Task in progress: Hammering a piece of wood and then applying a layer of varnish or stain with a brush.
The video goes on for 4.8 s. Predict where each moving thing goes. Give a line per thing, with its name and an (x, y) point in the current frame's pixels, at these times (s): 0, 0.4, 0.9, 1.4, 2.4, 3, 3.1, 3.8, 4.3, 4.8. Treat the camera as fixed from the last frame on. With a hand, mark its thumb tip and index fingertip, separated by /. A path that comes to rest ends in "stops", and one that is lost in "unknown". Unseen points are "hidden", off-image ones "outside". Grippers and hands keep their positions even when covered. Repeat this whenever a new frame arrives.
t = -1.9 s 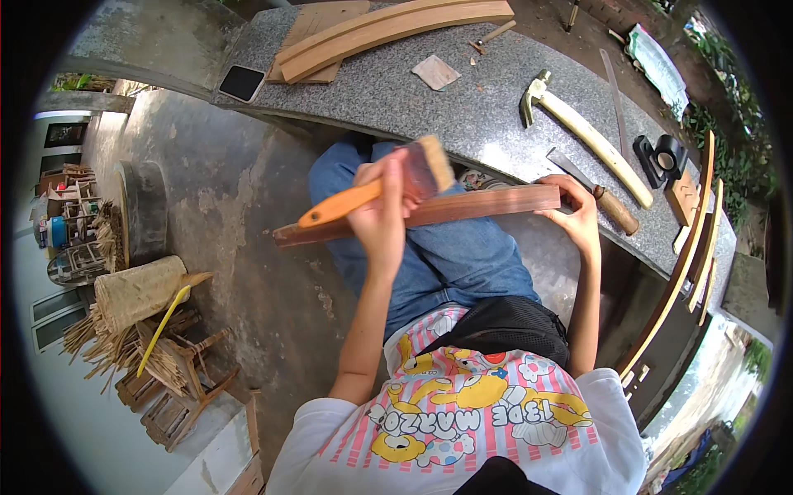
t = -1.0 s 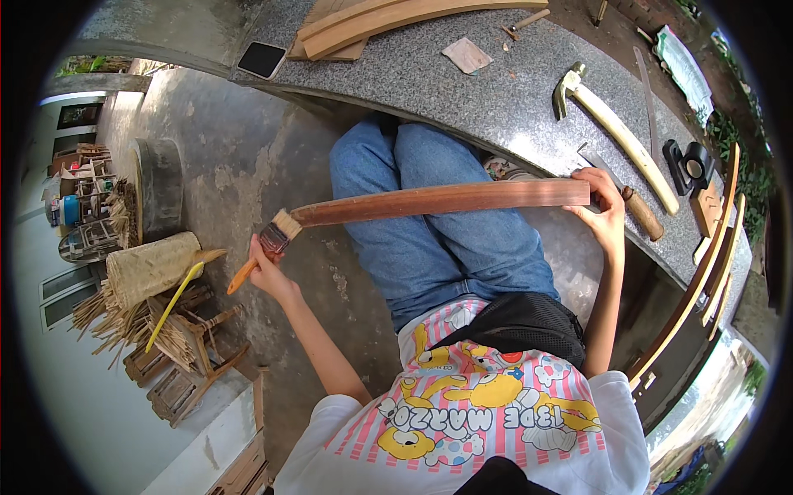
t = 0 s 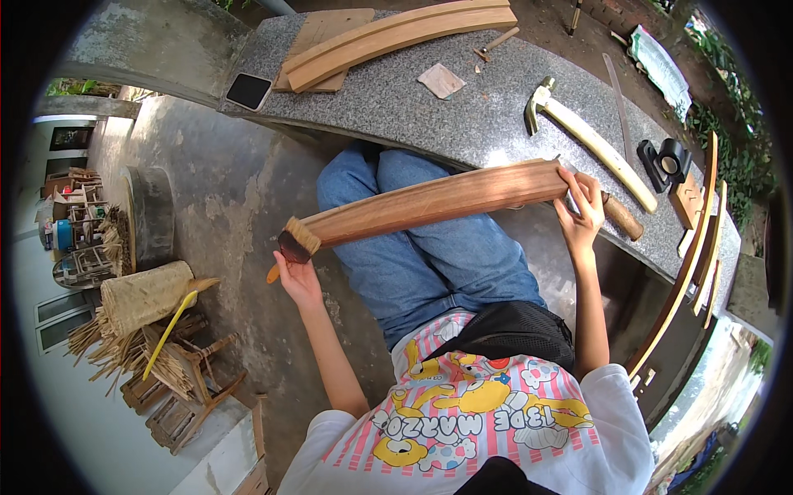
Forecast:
orange-handled paintbrush: (291, 251) (294, 256) (449, 198) (358, 235) (451, 201) (265, 249) (326, 209) (296, 245) (365, 207) (308, 210)
curved reddish-brown wooden piece: (434, 200) (439, 214) (430, 220) (433, 213) (426, 218) (431, 213) stops
left hand: (272, 255)/(284, 239) (275, 265)/(284, 247) (460, 185)/(464, 180) (356, 224)/(359, 224) (464, 191)/(461, 186) (257, 240)/(266, 238) (323, 201)/(326, 197) (291, 235)/(303, 235) (365, 200)/(365, 193) (305, 198)/(304, 193)
right hand: (557, 196)/(562, 171) (547, 206)/(553, 166) (545, 212)/(547, 169) (546, 211)/(545, 169) (546, 211)/(553, 160) stops

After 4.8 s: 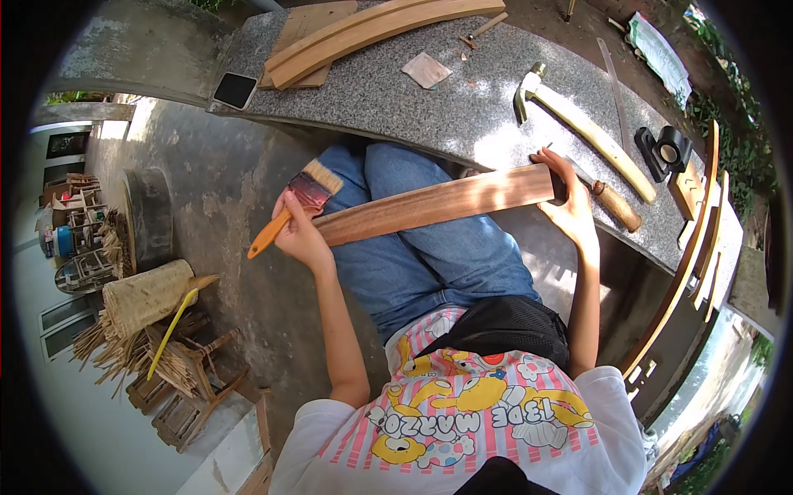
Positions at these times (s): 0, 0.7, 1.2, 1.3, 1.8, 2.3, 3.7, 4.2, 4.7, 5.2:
orange-handled paintbrush: (295, 208) (507, 188) (276, 257) (256, 276) (466, 193) (317, 236) (397, 223) (252, 283) (525, 203) (258, 303)
curved reddish-brown wooden piece: (420, 205) (414, 211) (417, 208) (415, 209) (412, 212) (417, 207) (417, 231) (415, 229) (425, 225) (416, 229)
left hand: (291, 197)/(291, 191) (520, 185)/(513, 168) (270, 250)/(270, 244) (249, 265)/(250, 260) (480, 188)/(471, 159) (312, 231)/(314, 221) (405, 215)/(406, 200) (250, 272)/(246, 264) (537, 202)/(534, 184) (253, 294)/(256, 289)
right hand: (535, 202)/(546, 149) (529, 199)/(544, 148) (535, 202)/(548, 148) (534, 202)/(546, 148) (533, 202)/(545, 149) (534, 218)/(539, 209) (485, 234)/(472, 201) (489, 231)/(476, 200) (497, 222)/(492, 192) (486, 232)/(474, 203)

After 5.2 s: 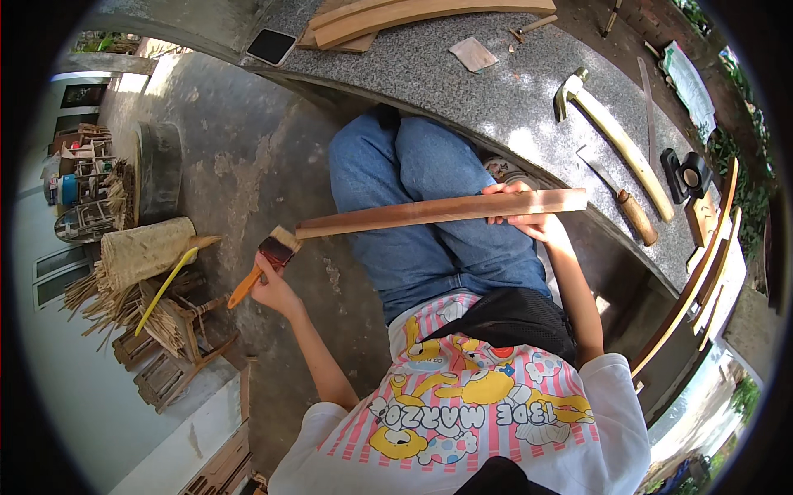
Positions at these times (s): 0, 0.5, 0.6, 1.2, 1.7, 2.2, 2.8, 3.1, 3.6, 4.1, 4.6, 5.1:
orange-handled paintbrush: (264, 265) (526, 212) (545, 203) (264, 264) (296, 250) (287, 226) (378, 197) (295, 221) (393, 197) (279, 235) (422, 211) (523, 198)
curved reddish-brown wooden piece: (440, 209) (438, 209) (440, 207) (440, 209) (441, 217) (424, 200) (423, 207) (432, 205) stops
left hand: (260, 255)/(263, 250) (541, 209)/(541, 186) (558, 205)/(557, 185) (255, 264)/(263, 256) (277, 243)/(294, 236) (268, 217)/(285, 211) (366, 187)/(380, 169) (286, 210)/(291, 199) (396, 186)/(402, 180) (271, 224)/(280, 220) (428, 189)/(423, 185) (526, 191)/(524, 185)
right hand: (510, 222)/(503, 191) (516, 212)/(511, 185) (512, 216)/(511, 186) (512, 222)/(495, 188) (534, 214)/(514, 206) (506, 234)/(498, 185) (505, 229)/(500, 181) (508, 229)/(500, 183) (507, 229)/(499, 184) (508, 228)/(501, 182) (505, 227)/(495, 182) (518, 222)/(518, 192)

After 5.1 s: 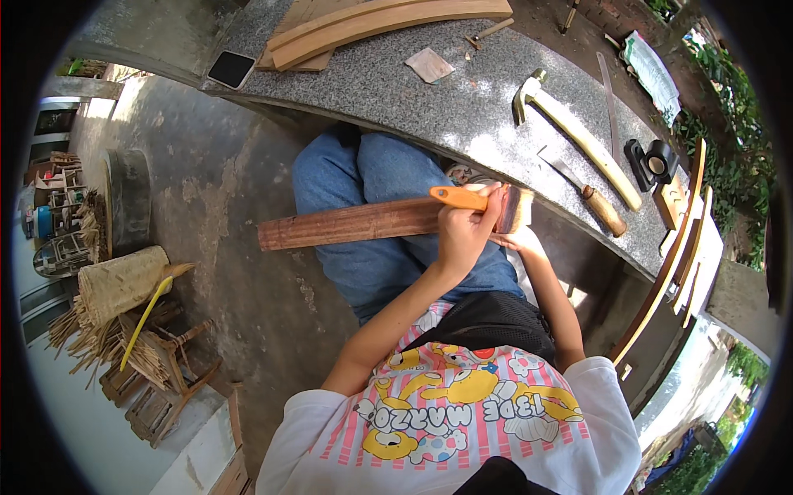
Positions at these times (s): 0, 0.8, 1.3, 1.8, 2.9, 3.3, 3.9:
orange-handled paintbrush: (487, 203) (257, 269) (267, 259) hidden (203, 381) (306, 314) (381, 426)
curved reddish-brown wooden piece: (396, 218) (390, 221) (387, 219) (205, 237) (291, 257) (359, 222) (368, 192)
left hand: (489, 196)/(487, 190) (247, 249)/(259, 246) (252, 239)/(263, 235) unknown
right hand: (485, 226)/(482, 196) (536, 232)/(514, 201) (514, 218)/(504, 205) (387, 189)/(380, 163) (338, 213)/(293, 186) (367, 223)/(343, 186) (369, 199)/(355, 162)

